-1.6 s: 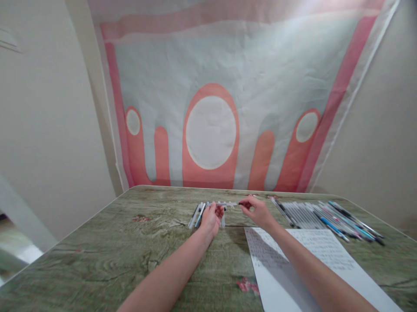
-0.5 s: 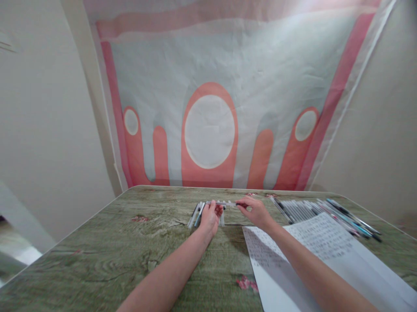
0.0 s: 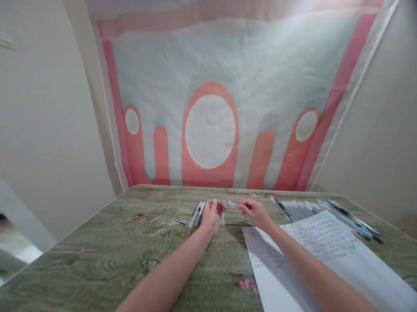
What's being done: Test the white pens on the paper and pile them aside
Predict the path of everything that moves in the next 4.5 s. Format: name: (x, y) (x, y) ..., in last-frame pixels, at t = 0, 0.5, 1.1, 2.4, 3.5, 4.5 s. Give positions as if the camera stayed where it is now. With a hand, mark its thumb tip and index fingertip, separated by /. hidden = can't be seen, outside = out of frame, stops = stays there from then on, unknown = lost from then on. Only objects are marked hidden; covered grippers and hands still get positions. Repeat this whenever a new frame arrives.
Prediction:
white pen with black end: (223, 203) (226, 203) (227, 203) (229, 203) (293, 221) (296, 241)
left hand: (216, 200)/(217, 202) (218, 200)/(218, 201) (219, 202)/(220, 202) (220, 201)/(221, 201) (268, 275)/(263, 235) (268, 273)/(263, 235)
right hand: (240, 206)/(239, 208) (243, 202)/(242, 205) (243, 202)/(244, 210) (244, 200)/(245, 212) (274, 221)/(274, 223) (283, 244)/(286, 249)

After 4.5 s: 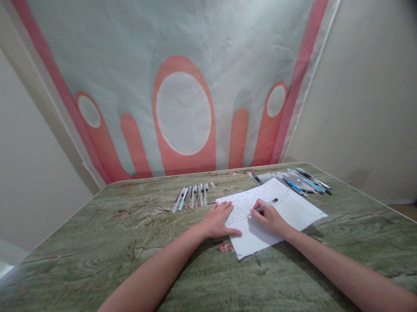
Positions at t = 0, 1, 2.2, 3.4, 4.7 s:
sheet of paper with handwriting: (266, 221) (265, 219) (263, 218) (262, 218) (260, 229)
white pen with black end: (263, 207) (263, 208) (226, 183) (216, 193) (226, 185)
left hand: (240, 237)/(238, 207) (239, 236)/(237, 207) (241, 243)/(236, 210) (235, 229)/(234, 214) (220, 199)/(221, 198)
right hand: (253, 211)/(256, 215) (254, 211)/(257, 215) (222, 184)/(221, 183) (211, 188)/(208, 189) (219, 186)/(217, 183)

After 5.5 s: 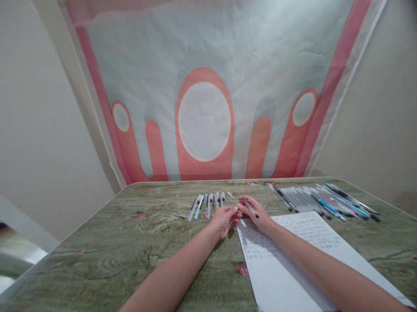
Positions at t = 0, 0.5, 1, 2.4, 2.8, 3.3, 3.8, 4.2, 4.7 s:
white pen with black end: (251, 209) (258, 200) (257, 200) (254, 202) (260, 193) (274, 188) (273, 187) (272, 187) (247, 187)
left hand: (238, 207)/(239, 210) (235, 206)/(234, 208) (235, 205)/(233, 207) (236, 204)/(236, 207) (254, 235)/(253, 228) stops
right hand: (241, 206)/(240, 200) (249, 196)/(240, 197) (246, 199)/(243, 201) (246, 199)/(240, 200) (254, 194)/(250, 189) (275, 193)/(269, 192) unknown

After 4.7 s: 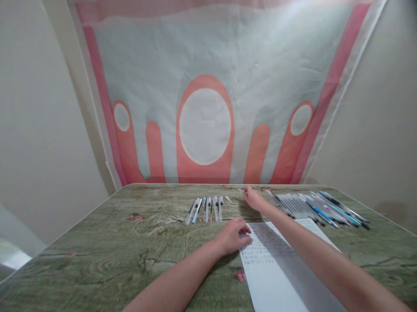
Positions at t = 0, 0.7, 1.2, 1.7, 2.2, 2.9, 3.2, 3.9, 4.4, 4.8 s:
white pen with black end: (246, 192) (248, 207) (244, 217) (242, 215) (242, 215) (253, 204) (270, 196) (274, 198) stops
translucent pen cap: (228, 199) (235, 207) (221, 201) (232, 209) (234, 211) (244, 198) (264, 191) hidden hidden hidden
left hand: (252, 242)/(251, 235) (240, 213)/(236, 207) (223, 201)/(225, 204) (230, 205)/(231, 206) (231, 206)/(232, 207) (250, 225)/(239, 202) (256, 246)/(250, 220) (215, 201)/(213, 196) stops
right hand: (246, 194)/(246, 192) (241, 208)/(243, 216) (242, 215)/(239, 220) (241, 216)/(237, 217) (242, 217)/(238, 217) (253, 204)/(251, 205) (267, 194)/(269, 190) (228, 206)/(229, 204) (218, 208)/(222, 204) (220, 211)/(223, 204)

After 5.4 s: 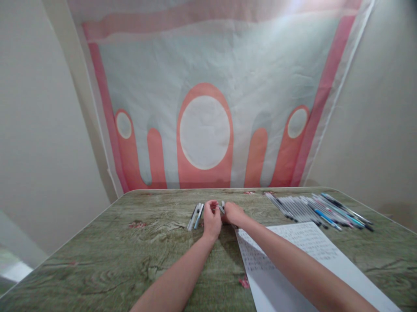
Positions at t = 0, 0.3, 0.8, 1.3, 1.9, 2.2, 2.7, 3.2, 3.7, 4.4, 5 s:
white pen with black end: (223, 210) (230, 211) (230, 207) (203, 199) (210, 202) (219, 204) (219, 203) (219, 203) (228, 207) stops
left hand: (218, 207)/(217, 203) (219, 204)/(214, 200) (226, 203)/(225, 205) (201, 198)/(202, 199) (211, 199)/(211, 200) (216, 203)/(219, 204) (212, 203)/(216, 204) (212, 204)/(215, 204) (218, 206)/(220, 207) stops
right hand: (224, 218)/(225, 213) (228, 211)/(229, 213) (232, 214)/(228, 212) (244, 210)/(237, 211) (238, 206)/(234, 203) (240, 188)/(235, 193) (227, 206)/(226, 206) (232, 208)/(234, 210) (239, 208)/(239, 206) stops

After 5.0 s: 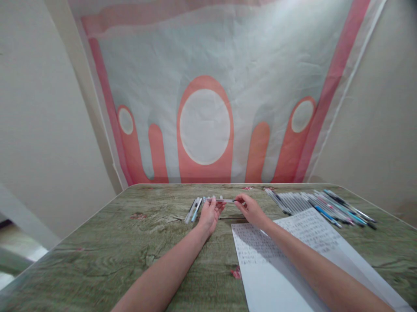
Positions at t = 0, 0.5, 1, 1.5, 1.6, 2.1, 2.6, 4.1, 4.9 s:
sheet of paper with handwriting: (308, 260) (308, 260) (308, 260) (308, 260) (308, 260) (308, 260) (308, 260) (284, 242) (284, 241)
white pen with black end: (220, 200) (223, 200) (225, 200) (226, 200) (226, 200) (226, 200) (242, 203) (281, 227) (278, 229)
left hand: (215, 198)/(216, 200) (217, 199)/(218, 200) (219, 199)/(220, 200) (219, 199)/(219, 200) (220, 199)/(219, 200) (220, 199)/(219, 200) (239, 211)/(239, 208) (249, 253)/(252, 223) (252, 255)/(251, 224)
right hand: (237, 203)/(236, 203) (238, 201)/(237, 206) (240, 199)/(239, 209) (239, 200)/(238, 206) (239, 200)/(239, 208) (239, 199)/(241, 210) (245, 194)/(236, 194) (267, 228)/(270, 233) (266, 230)/(270, 236)

